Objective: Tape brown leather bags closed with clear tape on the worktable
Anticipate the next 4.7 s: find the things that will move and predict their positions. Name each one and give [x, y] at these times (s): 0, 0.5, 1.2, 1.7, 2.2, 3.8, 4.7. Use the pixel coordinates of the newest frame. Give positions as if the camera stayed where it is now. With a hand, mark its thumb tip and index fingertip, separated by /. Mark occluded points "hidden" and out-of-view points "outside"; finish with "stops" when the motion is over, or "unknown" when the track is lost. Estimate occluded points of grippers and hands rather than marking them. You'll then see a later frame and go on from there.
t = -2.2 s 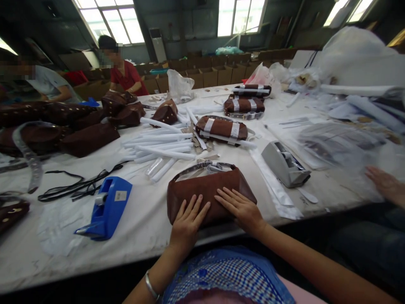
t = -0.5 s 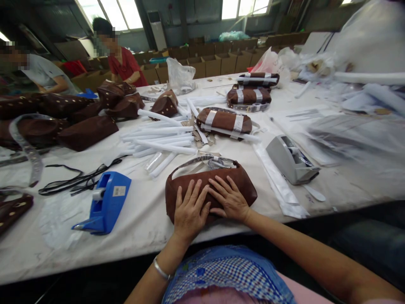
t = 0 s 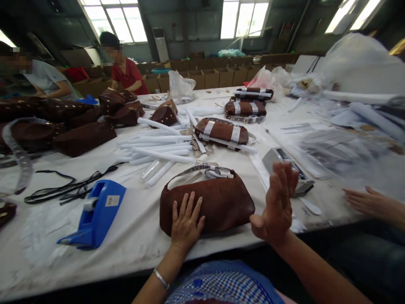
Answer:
brown leather bag: [206, 203] [207, 202] [207, 202] [206, 203] [206, 205] [210, 192] [215, 206]
left hand: [201, 215]/[202, 199] [202, 215]/[202, 199] [192, 220]/[180, 201] [191, 222]/[171, 204] [191, 221]/[174, 203] [208, 225]/[214, 212] [197, 209]/[199, 195]
right hand: [228, 213]/[241, 181] [219, 201]/[221, 180] [198, 218]/[190, 198] [183, 214]/[171, 198] [219, 211]/[212, 197] [203, 196]/[202, 173] [221, 205]/[224, 184]

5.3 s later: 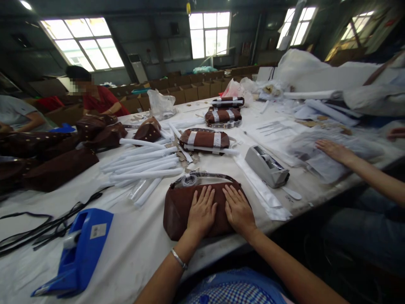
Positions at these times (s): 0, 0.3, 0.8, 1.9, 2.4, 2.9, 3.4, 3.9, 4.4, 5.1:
white foam tube: [147, 175] [147, 175] [147, 175] [140, 176] [193, 179] [210, 249] [215, 237] [214, 241] [218, 234] hidden
left hand: [215, 205]/[215, 192] [220, 195]/[215, 178] [204, 228]/[207, 208] [205, 233]/[201, 213] [199, 236]/[204, 215] [194, 231]/[205, 214] [193, 232]/[207, 218] [200, 236]/[210, 218] [212, 230]/[222, 220] [203, 231]/[218, 218]
right hand: [229, 203]/[223, 189] [228, 203]/[224, 190] [229, 216]/[223, 201] [165, 173]/[166, 168] [231, 187]/[227, 179] [250, 238]/[240, 232] [245, 232]/[241, 228] [243, 227]/[231, 224] [257, 235]/[251, 225] unknown

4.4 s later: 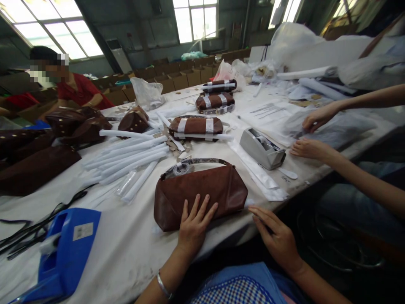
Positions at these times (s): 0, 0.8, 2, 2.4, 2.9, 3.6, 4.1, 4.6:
brown leather bag: [200, 195] [195, 195] [180, 184] [178, 184] [179, 183] [196, 194] stops
white foam tube: [212, 220] hidden [192, 190] [189, 191] [189, 193] [212, 214] [208, 218] [207, 221]
thin white wrapping strip: hidden hidden [258, 169] [246, 193] [235, 211] [232, 222] [232, 222] [234, 228]
left hand: [207, 217]/[216, 205] [197, 218]/[212, 204] [177, 204]/[179, 187] [176, 203]/[174, 186] [177, 204]/[176, 188] [208, 213]/[214, 201] stops

